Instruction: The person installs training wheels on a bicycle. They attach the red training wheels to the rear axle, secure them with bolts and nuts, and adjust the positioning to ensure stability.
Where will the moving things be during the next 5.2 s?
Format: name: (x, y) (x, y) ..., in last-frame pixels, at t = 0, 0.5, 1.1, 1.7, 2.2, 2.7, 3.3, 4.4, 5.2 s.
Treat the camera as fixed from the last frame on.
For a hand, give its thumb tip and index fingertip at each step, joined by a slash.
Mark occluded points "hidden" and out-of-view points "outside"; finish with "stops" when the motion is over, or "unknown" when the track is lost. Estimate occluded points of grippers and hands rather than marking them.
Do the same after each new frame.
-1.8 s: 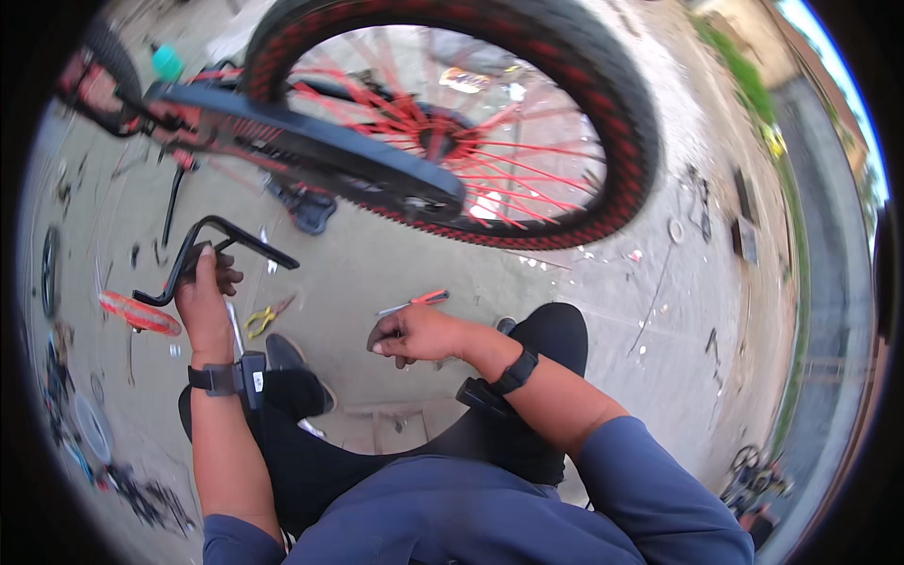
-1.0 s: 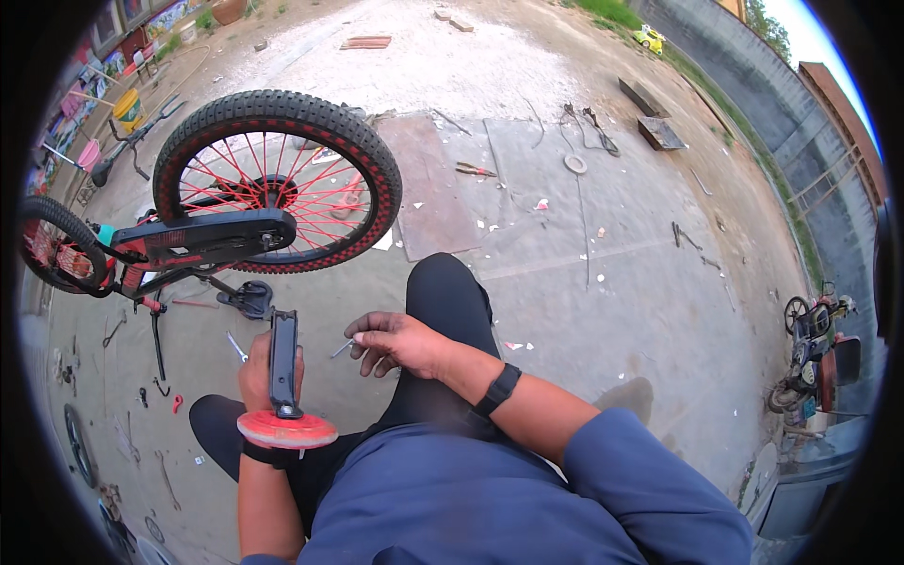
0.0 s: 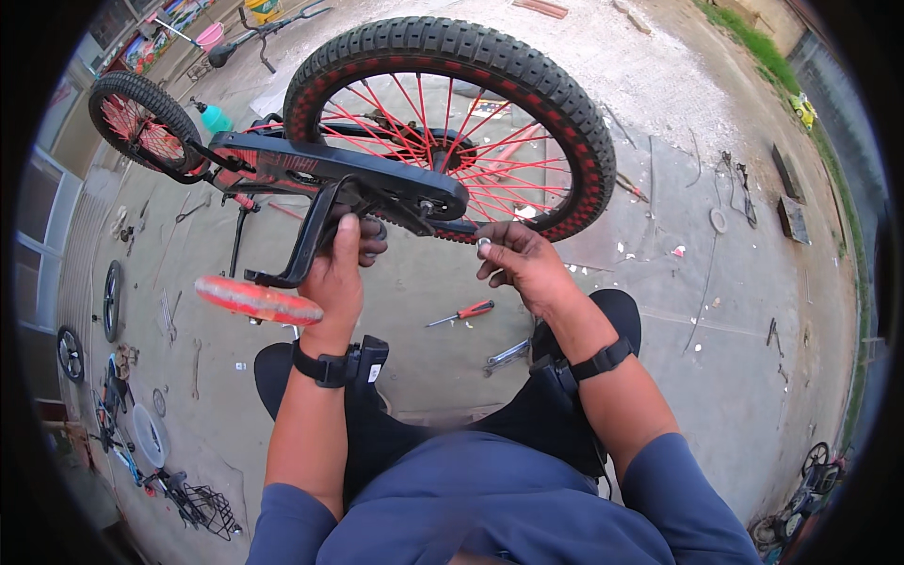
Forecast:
red training wheel with black bracket: (263, 295) (310, 262) (371, 322) (436, 302) (547, 329) (557, 347) (579, 304) (546, 176) (393, 166)
small silver bolt: (483, 244) (472, 245) hidden hidden hidden hidden (368, 283) (411, 256) (416, 235)
left hand: (344, 218)/(356, 211) (399, 198)/(389, 187) (430, 232)/(417, 208) (465, 245)/(440, 223) (410, 233)/(401, 218) (410, 248)/(417, 251) (357, 273)/(371, 274) (409, 257)/(416, 247) (421, 220)/(422, 216)
right hand: (483, 248)/(478, 238) (475, 243)/(465, 234) (452, 226)/(450, 191) (454, 232)/(447, 194) (449, 256)/(448, 227) (441, 293)/(424, 268) (474, 233)/(474, 217) (466, 177)/(474, 159) (426, 176)/(433, 153)

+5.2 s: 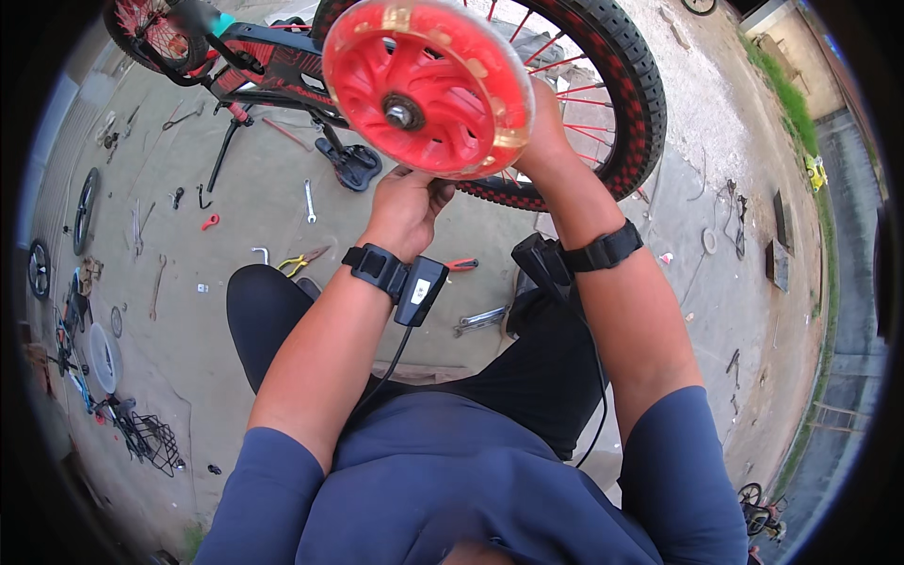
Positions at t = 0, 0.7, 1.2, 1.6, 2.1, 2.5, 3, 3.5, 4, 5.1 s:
red training wheel with black bracket: (427, 90) (348, 97) (339, 89) (338, 88) (355, 74) (432, 79) (533, 73) (555, 74) (545, 72) (537, 71)
small silver bolt: (428, 171) (438, 152) (435, 152) (436, 152) (410, 181) (366, 221) (381, 223) (386, 218) stops
left hand: (438, 156)/(439, 153) (428, 148)/(444, 163) (425, 147)/(443, 164) (427, 149)/(440, 163) (402, 177)/(413, 189) (358, 217)/(371, 230) (374, 219)/(386, 229) (378, 214)/(393, 225) (381, 213)/(393, 224) (391, 217)/(396, 225)
right hand: (462, 109)/(473, 88) (451, 109)/(467, 85) (453, 110)/(464, 84) (451, 108)/(462, 81) (453, 100)/(465, 77) (461, 100)/(470, 73) (482, 106)/(489, 59) (491, 103)/(500, 60) (490, 100)/(501, 60) (481, 95)/(492, 63)

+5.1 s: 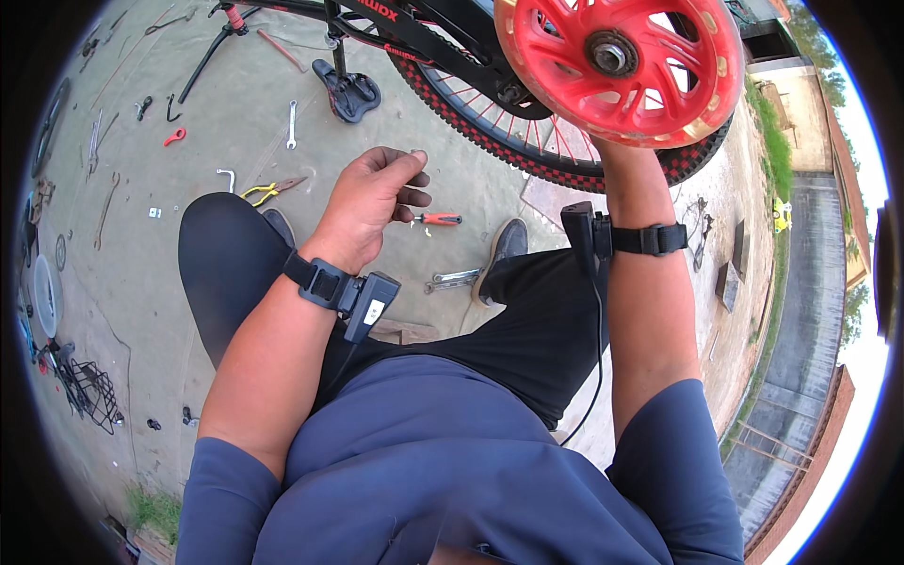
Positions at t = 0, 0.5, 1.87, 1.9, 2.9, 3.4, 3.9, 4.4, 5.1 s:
red training wheel with black bracket: (617, 55) (601, 51) (733, 259) (730, 258) (684, 160) (692, 161) (691, 163) (688, 157) (712, 152)
small silver bolt: (420, 155) (424, 162) (441, 174) (442, 174) (454, 184) (456, 186) (454, 186) (455, 188) (446, 181)
left hand: (422, 153)/(418, 164) (429, 162)/(422, 169) (442, 181)/(438, 170) (442, 181)/(439, 170) (452, 199)/(441, 178) (455, 203)/(440, 181) (454, 201)/(440, 177) (455, 203)/(445, 179) (448, 193)/(438, 176)
right hand: (553, 56)/(573, 31) (544, 57)/(563, 37) (602, 162)/(612, 153) (598, 161)/(609, 152) (534, 158)/(548, 146) (539, 160)/(551, 152) (538, 158)/(547, 152) (538, 159)/(547, 153) (576, 132)/(589, 123)

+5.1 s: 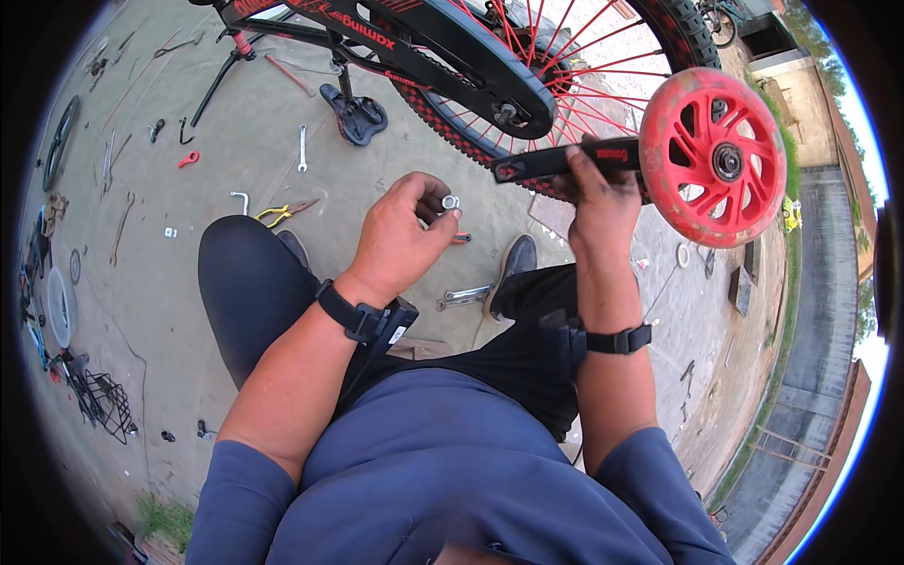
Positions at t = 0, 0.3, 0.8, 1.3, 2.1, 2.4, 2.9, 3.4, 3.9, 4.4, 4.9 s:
red training wheel with black bracket: (708, 158) (703, 123) (646, 42) (589, 86) (633, 78) (635, 86) (608, 85) (572, 78) (541, 73) (517, 71) (506, 63)
small silver bolt: (451, 202) (449, 201) (449, 203) (446, 202) (447, 200) (442, 195) (450, 173) hidden hidden hidden hidden
left hand: (453, 214)/(443, 198) (453, 215)/(441, 198) (453, 216)/(441, 200) (451, 215)/(437, 199) (450, 213)/(438, 198) (448, 207)/(438, 192) (451, 177)/(450, 160) (491, 117)/(501, 127) (491, 118)/(503, 127) (495, 112)/(501, 122) (506, 110)/(511, 130)
right hand: (573, 148)/(586, 139) (577, 94)/(590, 84) (553, 80)/(565, 51) (547, 72)/(557, 46) (554, 69)/(563, 46) (559, 69)/(567, 47) (565, 70)/(566, 49) (553, 82)/(553, 61) (545, 80)/(549, 62) (574, 67)/(550, 71) (539, 78)/(556, 63)

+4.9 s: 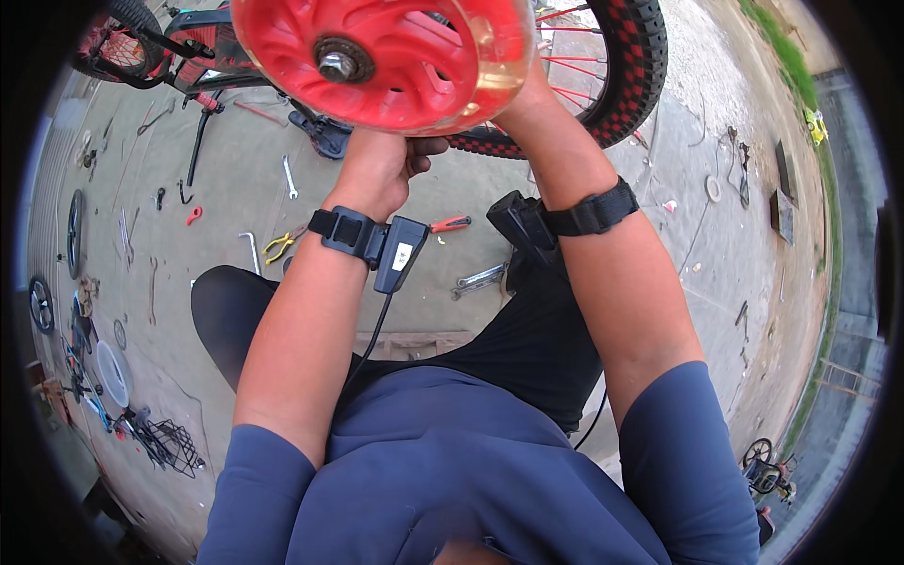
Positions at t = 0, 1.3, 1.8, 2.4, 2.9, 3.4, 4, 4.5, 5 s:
red training wheel with black bracket: (381, 48) (402, 49) (442, 54) (468, 72) (474, 86) (475, 86) (496, 99) (495, 99) (502, 93)
left hand: (411, 91)/(426, 108) (415, 107)/(421, 112) (415, 101)/(423, 109) (421, 116)/(418, 111) (407, 96)/(422, 105) (428, 105)/(415, 105) (409, 101)/(414, 113) stops
right hand: (421, 47)/(438, 23) (423, 54)/(435, 31) (439, 45)/(441, 37) (443, 53)/(445, 31) (444, 58)/(444, 31) (448, 55)/(448, 24) (446, 65)/(458, 40) (451, 61)/(458, 42) (456, 59)/(462, 43)

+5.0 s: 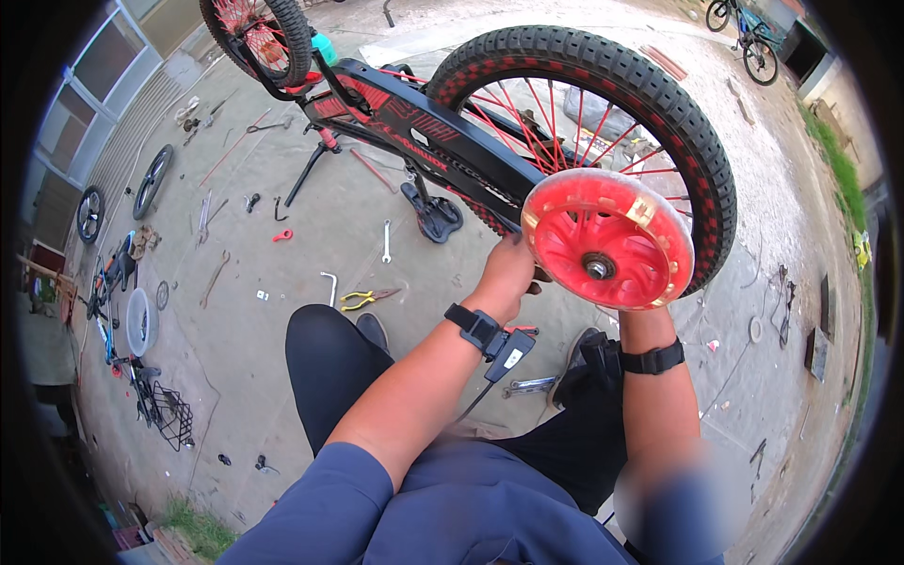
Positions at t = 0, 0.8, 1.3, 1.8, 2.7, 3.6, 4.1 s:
red training wheel with black bracket: (607, 240) (590, 193) (546, 172) (541, 172) (533, 174) (535, 174) hidden
right hand: (581, 202)/(586, 187) (579, 188)/(576, 175) (560, 188)/(575, 170) unknown

